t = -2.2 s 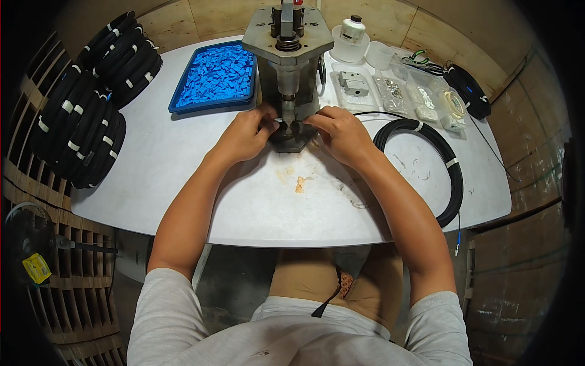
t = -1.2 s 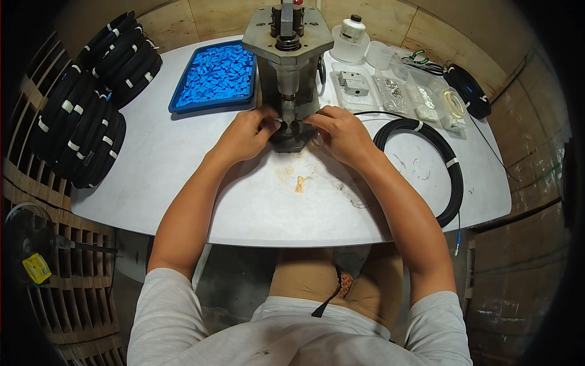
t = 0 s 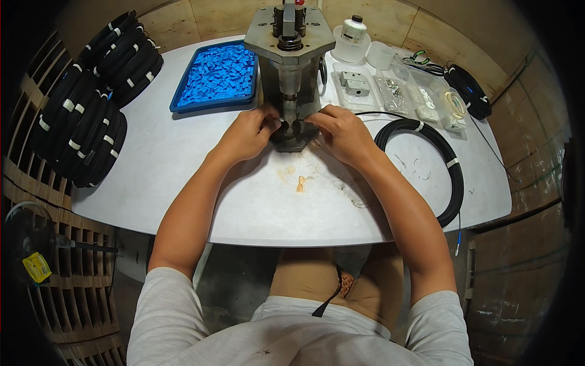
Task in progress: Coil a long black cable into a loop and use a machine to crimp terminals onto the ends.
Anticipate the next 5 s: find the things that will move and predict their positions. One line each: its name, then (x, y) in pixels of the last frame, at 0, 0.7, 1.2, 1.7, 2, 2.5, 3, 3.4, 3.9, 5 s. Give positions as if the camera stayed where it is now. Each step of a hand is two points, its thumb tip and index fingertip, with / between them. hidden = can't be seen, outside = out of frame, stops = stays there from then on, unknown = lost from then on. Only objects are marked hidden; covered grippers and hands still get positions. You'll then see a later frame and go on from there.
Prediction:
right hand: (325, 132)/(310, 121) (322, 128)/(312, 118) (314, 125)/(315, 121) (316, 123)/(315, 119) (315, 123)/(315, 120) (315, 122)/(316, 119) (315, 124)/(318, 120) (316, 124)/(317, 121) (320, 126)/(318, 121) (320, 127)/(313, 118)

